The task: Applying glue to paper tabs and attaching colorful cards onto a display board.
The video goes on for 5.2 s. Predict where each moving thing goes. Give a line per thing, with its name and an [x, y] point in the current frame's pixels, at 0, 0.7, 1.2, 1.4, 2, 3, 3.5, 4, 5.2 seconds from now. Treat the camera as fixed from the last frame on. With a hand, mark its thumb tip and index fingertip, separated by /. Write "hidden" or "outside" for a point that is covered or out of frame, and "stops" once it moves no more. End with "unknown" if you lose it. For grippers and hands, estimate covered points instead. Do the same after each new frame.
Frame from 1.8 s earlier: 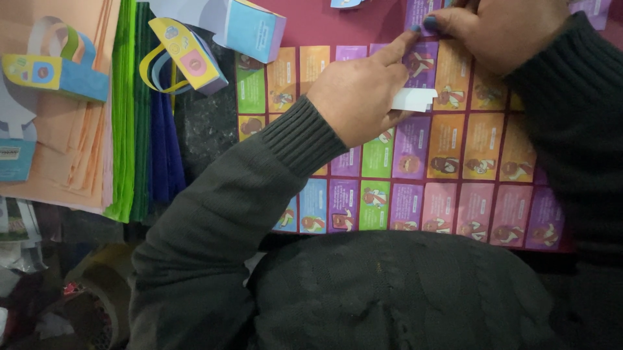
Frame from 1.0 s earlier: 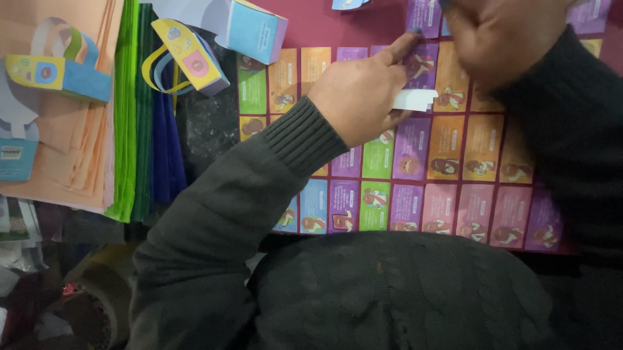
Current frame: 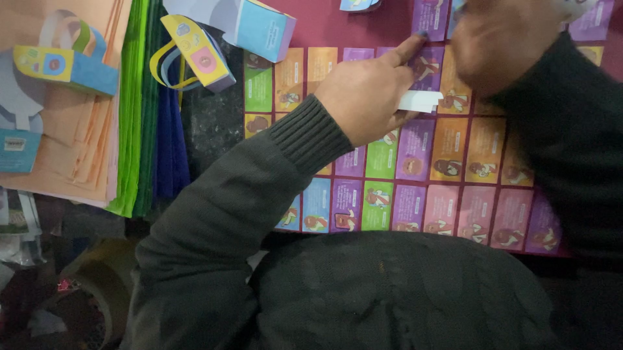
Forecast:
stack of colorful cards: [420, 101] [421, 86] [383, 31] [388, 34] [378, 41] [375, 20] [378, 25] [406, 142] [401, 145]
white glue bottle with red nozzle: [578, 9] [578, 9] hidden hidden hidden hidden hidden [477, 21] [440, 49]
purple illustrated card with white back: hidden hidden [418, 44] [422, 54] [461, 2] [381, 63] [379, 79] [380, 83] [381, 88]
left hand: [412, 112]/[408, 72] [421, 103]/[407, 74] [401, 52]/[419, 55] [405, 65]/[416, 56] [388, 25]/[404, 44] [399, 57]/[371, 20] [372, 45]/[354, 6] [375, 135]/[375, 101] [371, 143]/[375, 101]
right hand: [460, 31]/[468, 27] [468, 14]/outside [466, 17]/[459, 20] [437, 45]/[455, 24] [472, 44]/[464, 21] unknown

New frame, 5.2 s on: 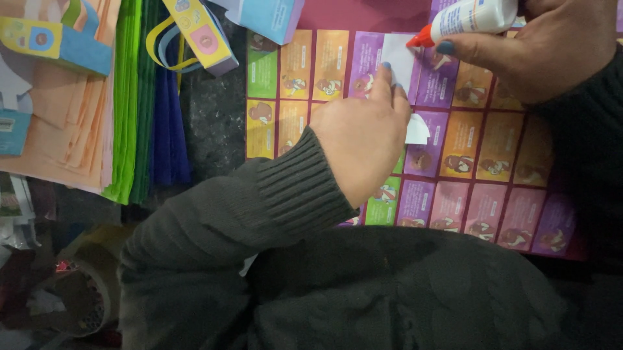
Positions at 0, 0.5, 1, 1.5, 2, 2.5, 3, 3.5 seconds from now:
stack of colorful cards: [417, 129] [419, 128] [420, 128] [402, 59] [399, 43] [397, 43] [399, 25] [405, 36]
white glue bottle with red nozzle: [469, 18] [451, 21] [471, 14] [471, 40] [471, 17] [459, 25] [444, 51] [436, 70]
left hand: [382, 126]/[390, 77] [385, 124]/[389, 83] [383, 125]/[389, 84] [371, 72]/[379, 39] [381, 51]/[381, 21] [376, 57]/[375, 21] [374, 47]/[369, 11] [371, 56]/[372, 8]
right hand: [448, 51]/[456, 31] [439, 49]/[449, 30] [456, 43]/[466, 25] [457, 68]/[462, 39] [455, 47]/[464, 30] [435, 53]/[451, 21] [433, 80]/[439, 45] [431, 96]/[438, 55]

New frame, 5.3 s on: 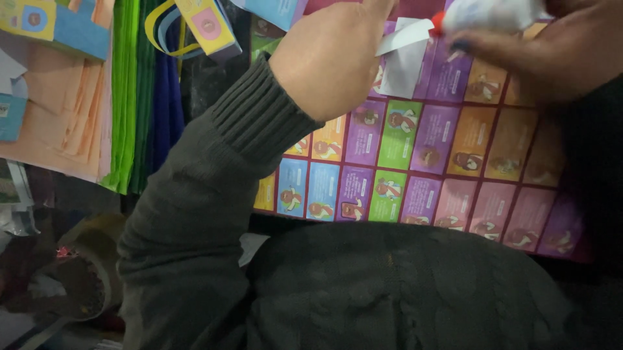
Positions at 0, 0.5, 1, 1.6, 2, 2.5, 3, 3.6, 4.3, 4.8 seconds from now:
stack of colorful cards: [404, 37] [405, 27] [408, 36] [414, 46] outside outside [397, 3] outside [438, 45] outside
white glue bottle with red nozzle: [487, 14] hidden hidden hidden hidden outside outside hidden hidden hidden
purple illustrated card with white back: [404, 64] [404, 67] [414, 68] [420, 72] [447, 13] [445, 40] [443, 55] [456, 75] [455, 114] [453, 13]
left hand: [376, 53]/[385, 1] [382, 48]/outside [386, 47]/outside [393, 54]/outside [390, 12]/[388, 0] [419, 46]/[397, 61] [417, 48]/[403, 59] [404, 37]/[413, 30] [440, 102]/[436, 101] [421, 22]/[416, 17]

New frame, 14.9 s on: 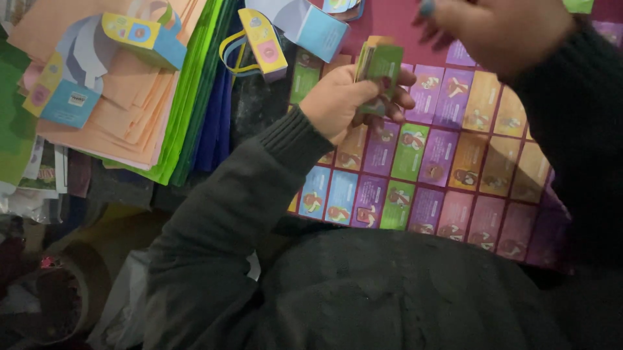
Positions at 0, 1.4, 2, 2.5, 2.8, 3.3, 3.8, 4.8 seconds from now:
stack of colorful cards: [379, 74] [395, 94] [382, 82] [370, 73] [365, 67] [365, 68] [376, 77] [374, 73]
white glue bottle with red nozzle: hidden [549, 38] [549, 38] [549, 38] [551, 37] [553, 37] [513, 41] [463, 56]
purple illustrated card with white back: hidden [407, 95] [409, 78] [409, 77] [400, 81] [402, 80] [390, 102] [387, 104]
left hand: [379, 81]/[406, 77] [404, 121]/[419, 89] [396, 104]/[411, 97] [379, 69]/[391, 90] [390, 85]/[392, 91] [385, 90]/[387, 87] [385, 98]/[379, 95] [382, 98]/[382, 70]
right hand: [430, 9]/[424, 21] [411, 107]/[399, 95] [416, 91]/[417, 76] [429, 103]/[424, 91] [501, 88]/[492, 71] [550, 68]/[546, 55] [553, 62]/[550, 47] [452, 69]/[455, 65]

